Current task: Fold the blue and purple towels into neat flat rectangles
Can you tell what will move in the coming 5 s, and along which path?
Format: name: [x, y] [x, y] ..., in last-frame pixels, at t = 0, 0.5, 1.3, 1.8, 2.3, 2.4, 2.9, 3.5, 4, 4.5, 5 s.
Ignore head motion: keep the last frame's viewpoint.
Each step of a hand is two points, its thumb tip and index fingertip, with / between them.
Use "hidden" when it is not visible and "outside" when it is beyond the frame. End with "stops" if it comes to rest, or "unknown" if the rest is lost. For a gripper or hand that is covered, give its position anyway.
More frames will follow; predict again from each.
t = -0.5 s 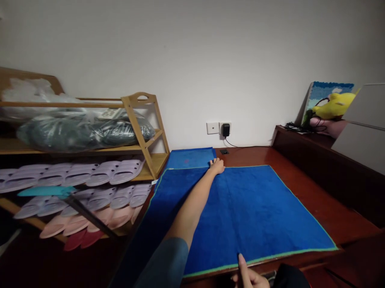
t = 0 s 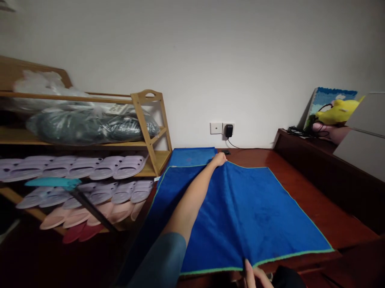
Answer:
blue towel with green trim: [232, 208] [233, 211] [264, 190] [258, 180] [229, 232] [221, 247] [218, 231] [219, 217] stops
left hand: [228, 159]/[226, 159] [221, 146]/[225, 146] [210, 135]/[209, 135] [184, 123]/[181, 122] [121, 136]/[123, 131] [132, 150]/[135, 147] [176, 170]/[174, 171] [198, 175]/[199, 167] [210, 181]/[209, 171] [207, 190]/[207, 177] [201, 215]/[205, 196]

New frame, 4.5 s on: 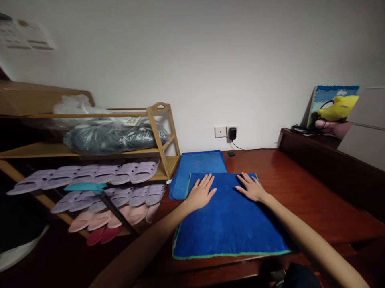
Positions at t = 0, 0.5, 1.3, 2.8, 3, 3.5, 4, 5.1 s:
blue towel with green trim: [227, 213] [227, 213] [227, 213] [229, 213] [229, 214] [223, 195] [208, 175] [205, 173]
left hand: [215, 189]/[215, 177] [211, 211]/[214, 194] [200, 239]/[207, 216] [193, 176]/[193, 175] [193, 172]/[191, 173] [180, 159]/[179, 161] [151, 142]/[151, 144] [174, 148]/[174, 144]
right hand: [237, 187]/[238, 175] [240, 211]/[236, 193] [278, 240]/[268, 217] [254, 175]/[254, 176] [255, 172]/[257, 174] [263, 156]/[264, 159] [259, 136]/[260, 138] [231, 140]/[235, 143]

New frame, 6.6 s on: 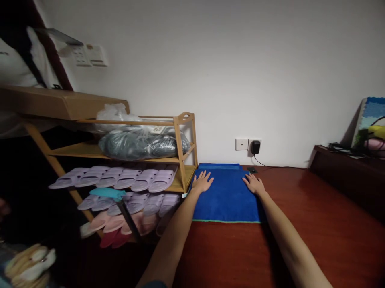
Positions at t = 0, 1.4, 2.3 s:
blue towel with green trim: [227, 194] hidden [238, 238]
light blue towel: [219, 166] hidden [228, 188]

